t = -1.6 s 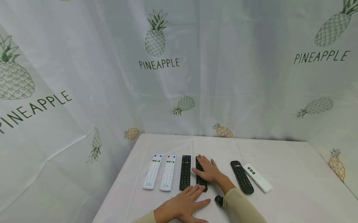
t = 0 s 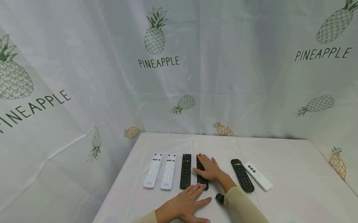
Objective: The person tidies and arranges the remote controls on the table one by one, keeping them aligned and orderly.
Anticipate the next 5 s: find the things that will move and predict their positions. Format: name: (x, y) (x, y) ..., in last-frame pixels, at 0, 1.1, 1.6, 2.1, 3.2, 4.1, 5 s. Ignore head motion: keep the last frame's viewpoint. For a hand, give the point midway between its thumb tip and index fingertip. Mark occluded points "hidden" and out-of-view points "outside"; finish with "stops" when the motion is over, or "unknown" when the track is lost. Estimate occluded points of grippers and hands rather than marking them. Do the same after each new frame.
rounded black remote control: (242, 175) (242, 175) (242, 175) (242, 175) (243, 177) (243, 177) (235, 176)

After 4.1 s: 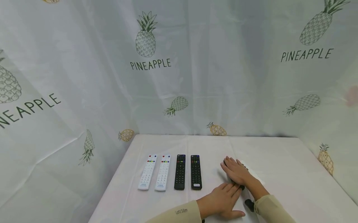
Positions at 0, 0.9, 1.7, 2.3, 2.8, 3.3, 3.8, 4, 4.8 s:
rounded black remote control: (235, 175) (227, 175) (217, 174) (214, 174) (212, 173) (210, 170) stops
left hand: (247, 207) (242, 206) (229, 205) (226, 205) (225, 201) (224, 199) stops
right hand: (225, 164) (221, 163) (215, 164) (211, 166) (209, 164) (207, 163) (206, 162) unknown

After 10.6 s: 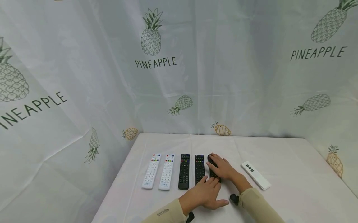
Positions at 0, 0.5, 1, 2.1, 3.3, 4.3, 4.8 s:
slim white remote with few buttons: (256, 175) (256, 175) (256, 175) (256, 175) (253, 176) (247, 175) (239, 174)
left hand: (228, 197) (228, 197) (227, 197) (239, 203) (271, 206) (263, 202) (256, 199)
right hand: (211, 161) (211, 162) (210, 161) (224, 163) (247, 167) (242, 166) (235, 165)

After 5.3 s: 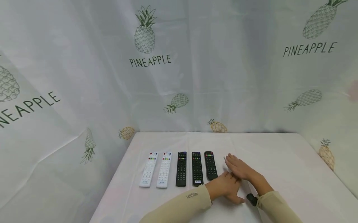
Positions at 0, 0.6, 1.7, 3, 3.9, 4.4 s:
slim white remote with few buttons: (233, 169) (227, 168) (223, 166) stops
left hand: (247, 193) (241, 190) (234, 188) (235, 190) (235, 188) (235, 184)

